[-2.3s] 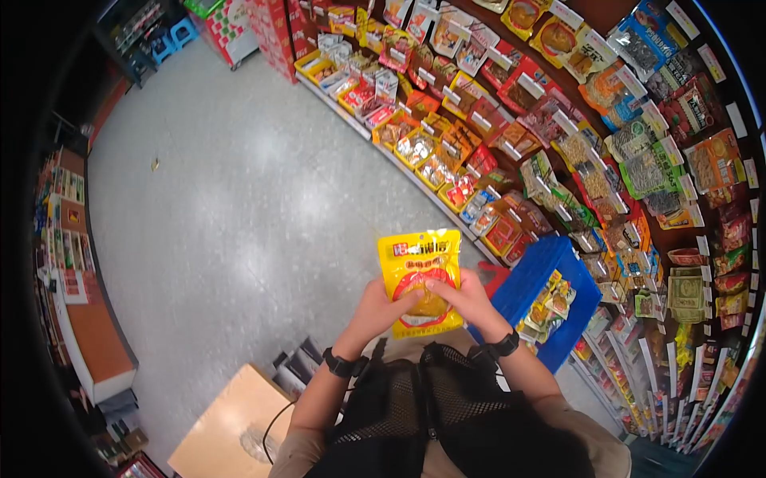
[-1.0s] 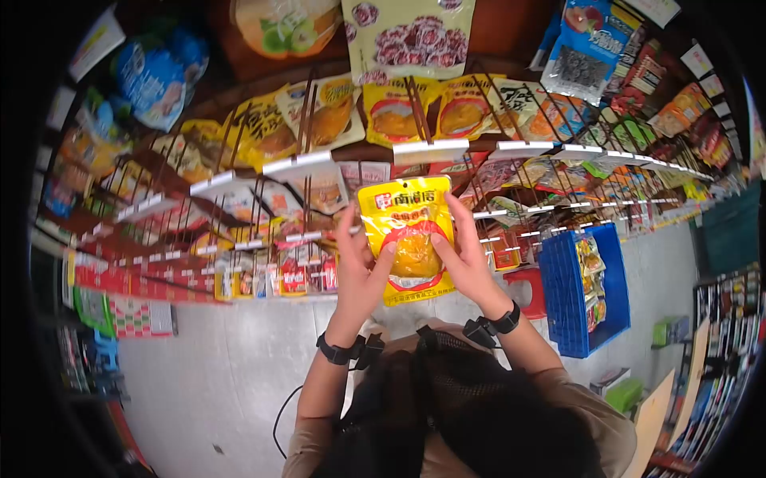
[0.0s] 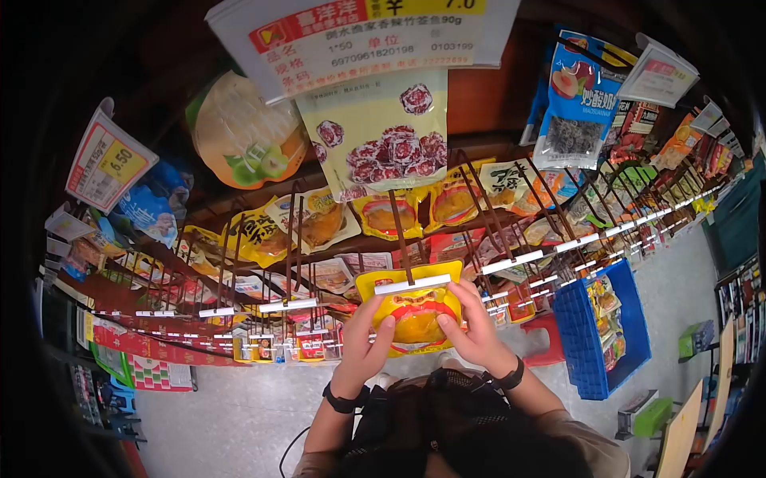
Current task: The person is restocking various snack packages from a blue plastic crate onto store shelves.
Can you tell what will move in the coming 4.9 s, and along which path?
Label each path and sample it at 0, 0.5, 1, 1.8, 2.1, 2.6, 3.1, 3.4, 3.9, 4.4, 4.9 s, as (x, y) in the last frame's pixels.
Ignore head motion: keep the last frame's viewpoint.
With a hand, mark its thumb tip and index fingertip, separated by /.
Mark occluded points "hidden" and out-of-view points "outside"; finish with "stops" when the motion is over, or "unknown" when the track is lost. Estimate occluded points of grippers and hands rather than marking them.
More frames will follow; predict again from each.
yellow snack pouch with red ring: (413, 308) (411, 300) (405, 273) (402, 228) (410, 223) (404, 219) (405, 212) stops
left hand: (389, 321)/(381, 297) (390, 308)/(377, 273) (387, 286)/(378, 252) (382, 229)/(371, 196) (378, 227)/(373, 194) (379, 220)/(365, 203) (424, 418)/(424, 408) (441, 455)/(443, 451) (554, 377)/(553, 374) (616, 351)/(615, 347) (612, 349)/(609, 340)
right hand: (443, 320)/(447, 286) (441, 310)/(446, 275) (435, 286)/(440, 252) (425, 233)/(430, 197) (433, 240)/(436, 197) (428, 218)/(427, 181) (542, 387)/(535, 377) (584, 382)/(582, 379) (609, 360)/(608, 360) (605, 358)/(607, 354) (624, 358)/(624, 362)

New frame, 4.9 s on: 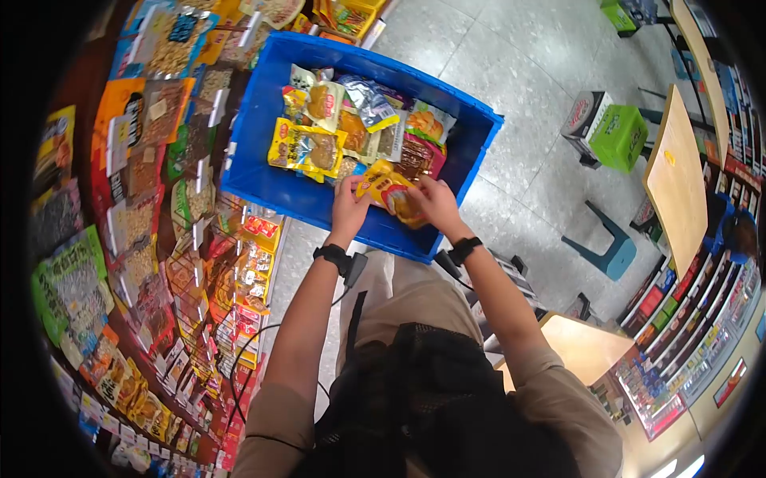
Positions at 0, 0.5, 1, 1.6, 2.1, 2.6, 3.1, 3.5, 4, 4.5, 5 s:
yellow snack pouch with red ring: (394, 194) (249, 322) (251, 431) (210, 420) (163, 434) (163, 435) (171, 416) (165, 425) stops
left hand: (370, 194)/(357, 179) (252, 340)/(252, 320) (261, 439)/(256, 434) (223, 434)/(217, 429) (178, 445)/(171, 440) (181, 446)/(171, 440) (176, 427)/(175, 419) (170, 434)/(166, 427) (170, 440)/(166, 432) (175, 433)/(171, 425) (170, 432)/(168, 425)
right hand: (412, 191)/(419, 193) (250, 321)/(257, 321) (256, 439)/(247, 433) (218, 426)/(212, 422) (169, 440)/(159, 432) (172, 444)/(162, 437) (176, 418)/(171, 412) (168, 427)/(157, 417) stops

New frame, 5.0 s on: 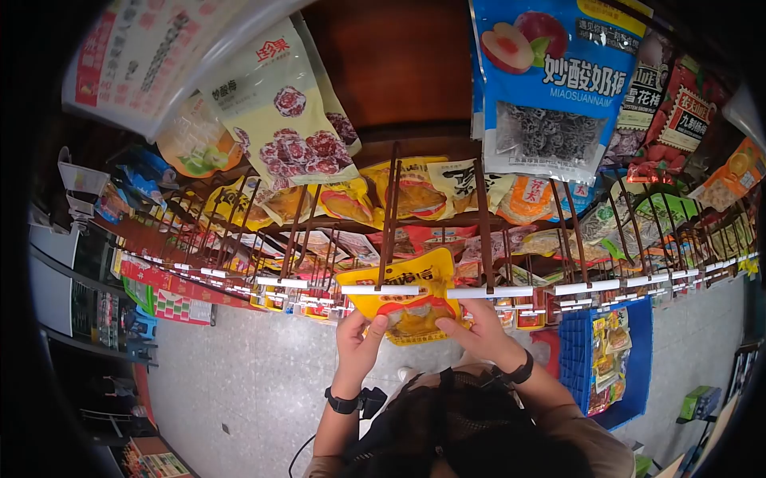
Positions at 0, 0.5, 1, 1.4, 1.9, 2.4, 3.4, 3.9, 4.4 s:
yellow snack pouch with red ring: (405, 299) (402, 294) (411, 224) (405, 201) stops
yellow chicken pouch with clear window: (602, 341) (602, 341) (602, 341) (602, 341) (602, 341) (598, 343) (632, 345) (571, 370) (413, 408)
left hand: (383, 317)/(386, 307) (381, 309)/(385, 302) (381, 236)/(382, 239) (382, 289)/(382, 278) (479, 348)/(483, 345) (607, 363)/(608, 352) (634, 359)/(634, 355) (572, 401)/(574, 386) (375, 442)/(381, 431)
right hand: (439, 325)/(439, 301) (437, 320)/(433, 294) (442, 243)/(451, 220) (483, 315)/(495, 289) (557, 385)/(564, 372) (600, 372)/(597, 374) (617, 389)/(612, 385) (586, 386)/(583, 375) (418, 433)/(419, 419)

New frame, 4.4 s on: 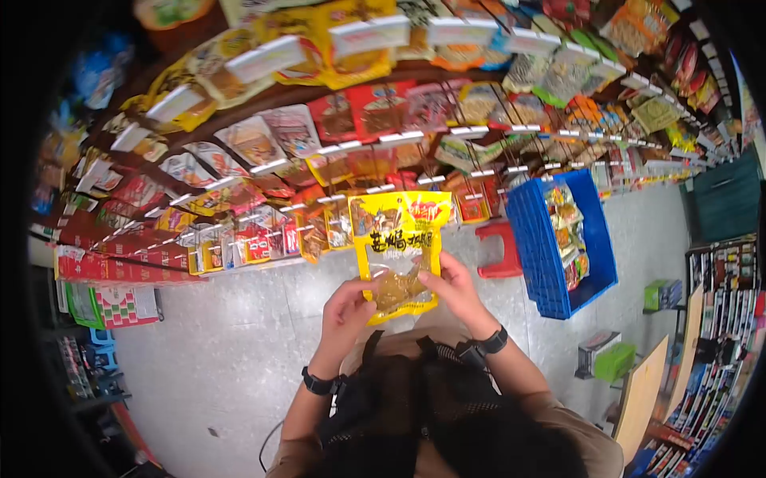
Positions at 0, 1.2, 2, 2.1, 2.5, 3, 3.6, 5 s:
yellow chicken pouch with clear window: (401, 255) (447, 163) (333, 164) (279, 184) (179, 240) (165, 221) (160, 212) (135, 151)
left hand: (373, 304)/(376, 283) (405, 158)/(423, 178) (299, 163)/(320, 181) (254, 181)/(272, 201) (166, 233)/(181, 251) (145, 219)/(160, 221) (139, 205)/(146, 200) (118, 154)/(118, 147)
right hand: (420, 276)/(414, 259) (468, 188)/(467, 148) (366, 190)/(352, 156) (315, 203)/(301, 170) (204, 253)/(195, 223) (187, 232)/(183, 203) (182, 221)/(176, 198) (139, 175)/(138, 156)

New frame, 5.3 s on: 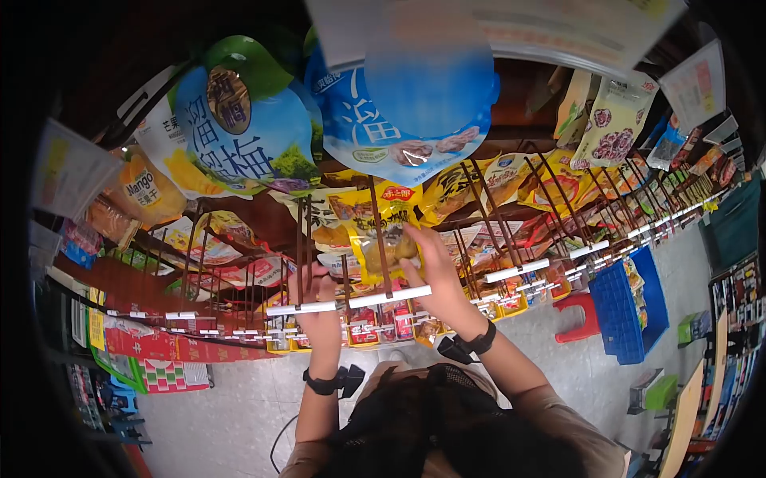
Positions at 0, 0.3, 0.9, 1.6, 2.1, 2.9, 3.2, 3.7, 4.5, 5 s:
green and white snack bag: hidden hidden hidden (642, 318) (642, 318) (642, 318) (642, 318) (662, 312) (685, 327) (701, 307)
left hand: (328, 280)/(317, 268) (365, 314)/(362, 305) (543, 346)/(538, 341) (591, 402)/(590, 398) (636, 349)/(634, 347) (654, 314)/(651, 315) (651, 316)/(647, 318) (659, 315)/(654, 321) (685, 332)/(679, 325) (706, 312)/(696, 309)
right hand: (409, 264)/(412, 232) (472, 309)/(469, 287) (603, 281)/(604, 283) (652, 332)/(652, 335) (674, 322)/(675, 323) (647, 327)/(645, 327) (643, 322)/(640, 328) (665, 316)/(664, 321) (693, 335)/(688, 320) (705, 311)/(701, 300)

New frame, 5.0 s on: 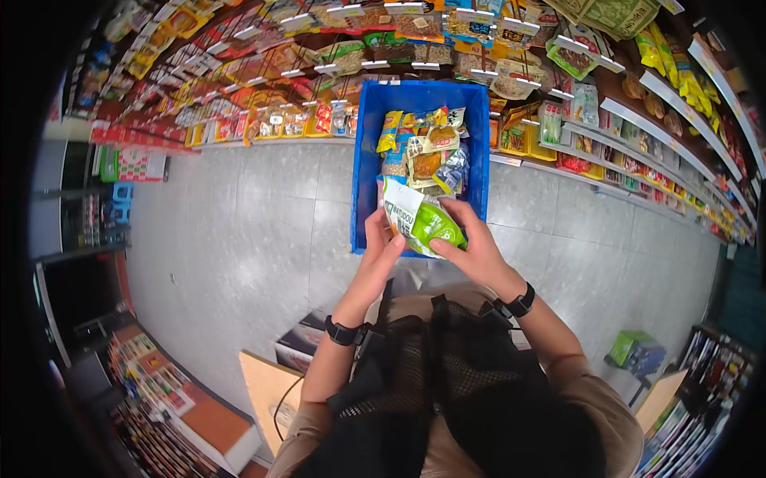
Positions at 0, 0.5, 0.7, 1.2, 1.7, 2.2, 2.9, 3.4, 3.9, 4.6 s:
green and white snack bag: (421, 220) (499, 336) (525, 380) (624, 376) (696, 331) (712, 312) (745, 253) (748, 230) (747, 232) (742, 251)
left hand: (403, 238)/(388, 205) (480, 359)/(454, 319) (507, 408)/(486, 367) (630, 392)/(598, 383) (696, 335)/(687, 338) (708, 319)/(700, 315) (739, 262)/(736, 249) (752, 231)/(746, 223) (749, 234)/(744, 225) (744, 255)/(743, 249)
right hand: (434, 245)/(442, 203) (515, 355)/(521, 324) (541, 394)/(546, 362) (637, 384)/(635, 353) (699, 336)/(708, 315) (717, 319)/(727, 300) (744, 262)/(748, 253) (752, 236)/(749, 225) (751, 238)/(749, 227) (745, 255)/(742, 251)

